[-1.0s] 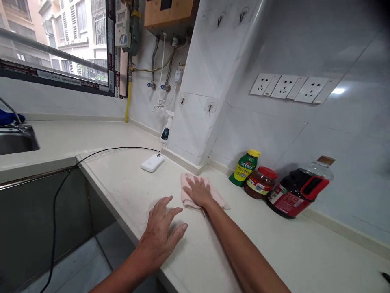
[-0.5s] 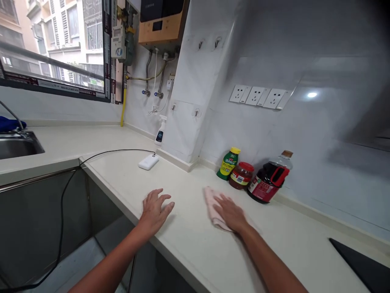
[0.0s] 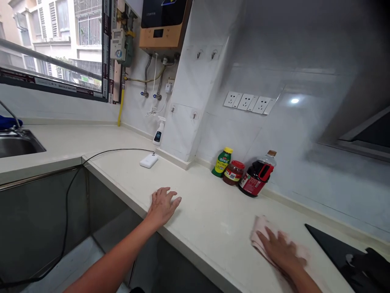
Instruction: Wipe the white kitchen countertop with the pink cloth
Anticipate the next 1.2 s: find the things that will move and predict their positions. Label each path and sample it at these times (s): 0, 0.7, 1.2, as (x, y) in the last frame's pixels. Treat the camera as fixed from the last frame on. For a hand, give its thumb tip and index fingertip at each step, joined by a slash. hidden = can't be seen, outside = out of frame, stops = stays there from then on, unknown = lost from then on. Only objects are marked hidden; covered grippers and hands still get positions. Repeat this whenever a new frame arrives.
pink cloth: (274, 244) (211, 244) outside
left hand: (178, 199)/(176, 196) (171, 192)/(171, 192) (176, 195)/(175, 196)
right hand: (249, 234)/(253, 227) (199, 244)/(199, 224) outside

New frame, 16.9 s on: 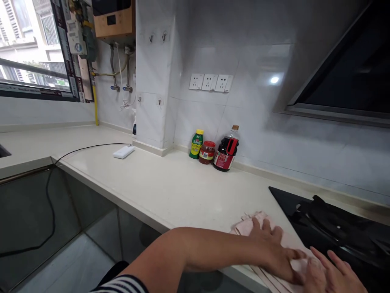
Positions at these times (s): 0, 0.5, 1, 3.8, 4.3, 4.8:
pink cloth: (274, 252) (231, 239) (192, 227) (185, 223) hidden hidden

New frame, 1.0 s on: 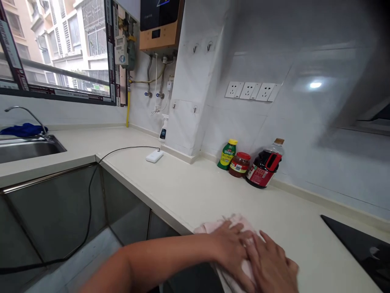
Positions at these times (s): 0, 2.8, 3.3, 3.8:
pink cloth: (235, 248) (226, 242) hidden hidden
left hand: (251, 291)/(261, 250) (162, 183)/(160, 180) stops
right hand: (250, 254)/(246, 239) (221, 233)/(218, 220) unknown

